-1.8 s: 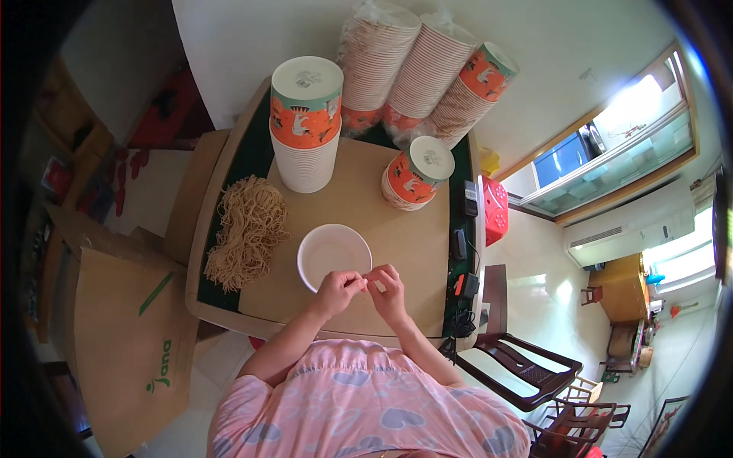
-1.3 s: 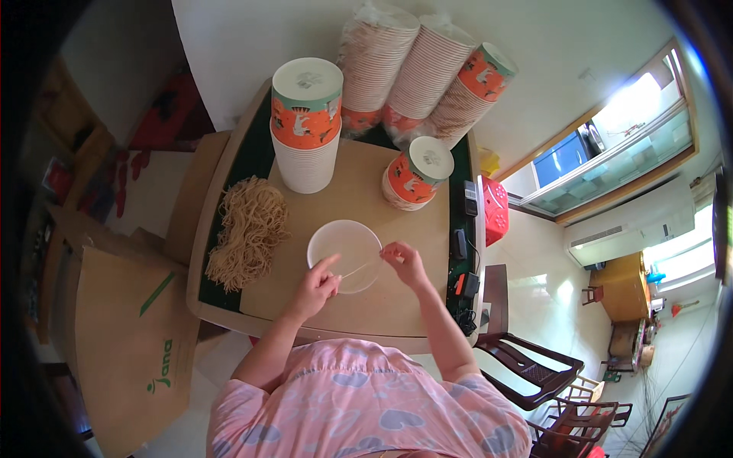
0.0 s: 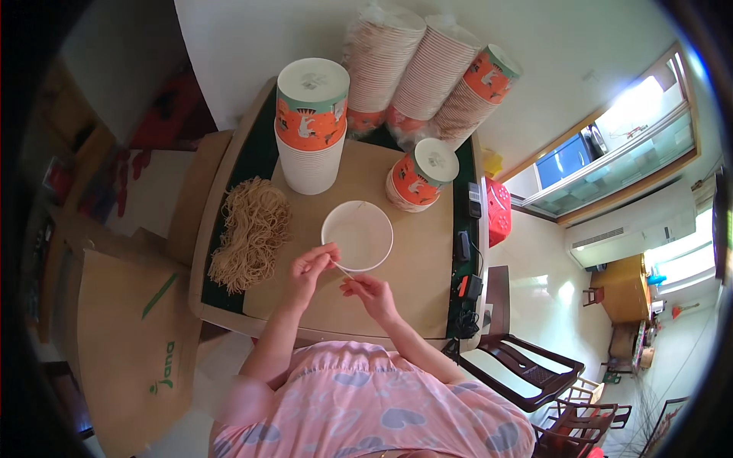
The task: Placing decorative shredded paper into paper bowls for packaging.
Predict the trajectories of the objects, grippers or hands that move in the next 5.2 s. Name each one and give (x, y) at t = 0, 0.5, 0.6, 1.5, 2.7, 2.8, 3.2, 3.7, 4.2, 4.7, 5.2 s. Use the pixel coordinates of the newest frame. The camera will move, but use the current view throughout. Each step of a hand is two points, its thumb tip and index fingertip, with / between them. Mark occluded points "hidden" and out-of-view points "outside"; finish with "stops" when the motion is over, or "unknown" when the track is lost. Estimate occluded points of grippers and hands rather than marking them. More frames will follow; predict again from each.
orange paper bowl with white interior: (356, 236) (356, 236) (356, 236) (350, 239) (352, 247) (351, 251) (350, 251) (351, 251) (350, 255) stops
single tan paper string: (344, 271) (340, 270) (338, 269) (353, 264) (350, 231) (357, 232) (361, 228) (361, 228) (372, 267) stops
left hand: (327, 257)/(335, 247) (338, 287)/(341, 282) (338, 285)/(340, 278) (354, 256)/(351, 252) (362, 261)/(360, 241) (365, 262)/(363, 248) (364, 266)/(367, 259) (368, 268)/(371, 261) (374, 276)/(377, 274) (371, 276)/(372, 276) (368, 275)/(368, 275)
right hand: (350, 285)/(344, 279) (376, 267)/(373, 260) (376, 271)/(374, 264) (362, 276)/(359, 278) (403, 260)/(404, 258) (379, 268)/(382, 263) (375, 269)/(377, 266) (375, 270)/(377, 266) (380, 280)/(383, 277) (378, 281)/(377, 280) (379, 273)/(377, 267)

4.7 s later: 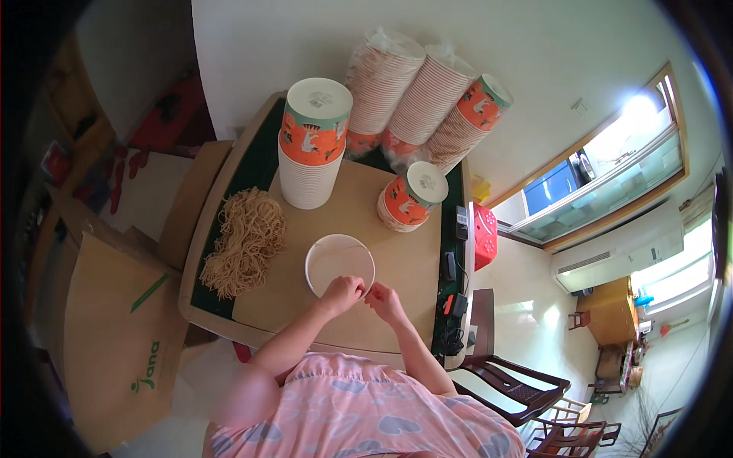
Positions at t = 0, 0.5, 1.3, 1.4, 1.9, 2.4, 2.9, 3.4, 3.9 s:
orange paper bowl with white interior: (340, 268) (336, 267) (328, 277) (330, 277) (326, 282) (325, 282) (323, 282) (328, 276) (330, 274)
single tan paper string: (360, 284) (357, 281) (347, 278) (338, 281) (347, 290) (337, 293) (345, 287) (351, 285) (351, 289)
left hand: (360, 290)/(361, 290) (357, 289)/(357, 289) (358, 290)/(353, 290) (359, 292)/(352, 291) (348, 291)/(346, 289) (329, 289)/(326, 285) (357, 297)/(349, 282) (360, 297)/(356, 281) (360, 296)/(354, 290)
right hand: (367, 296)/(366, 295) (367, 288)/(366, 283) (364, 276)/(363, 275) (358, 290)/(356, 288) (356, 293)/(357, 288) (357, 289)/(357, 286) (357, 286)/(358, 283) (358, 286)/(360, 285) (358, 289)/(360, 289)

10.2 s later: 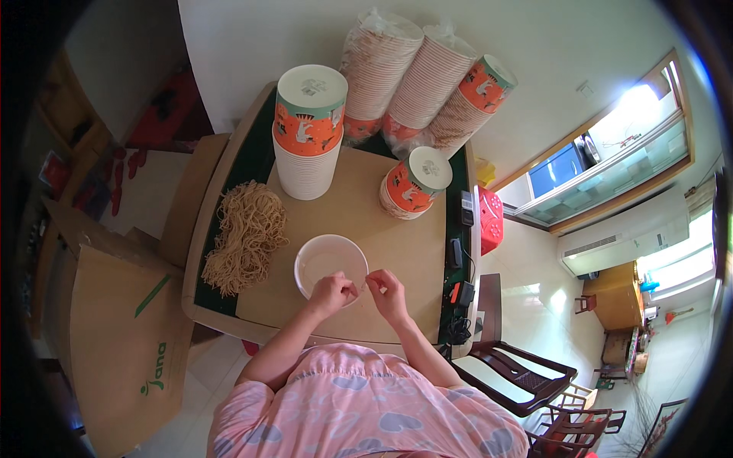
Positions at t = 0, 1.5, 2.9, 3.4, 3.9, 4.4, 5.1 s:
orange paper bowl with white interior: (331, 270) (325, 267) (325, 275) (322, 277) stops
single tan paper string: (361, 289) (356, 272) (354, 276) (356, 278) (352, 274) stops
left hand: (351, 291)/(354, 290) (352, 278)/(348, 280) (358, 284)/(356, 282) (354, 276)/(353, 282) (349, 272)/(349, 277) stops
right hand: (371, 281)/(370, 279) (363, 272)/(363, 269) (359, 274)/(362, 278) (360, 275)/(363, 279) (360, 283)/(357, 275) stops

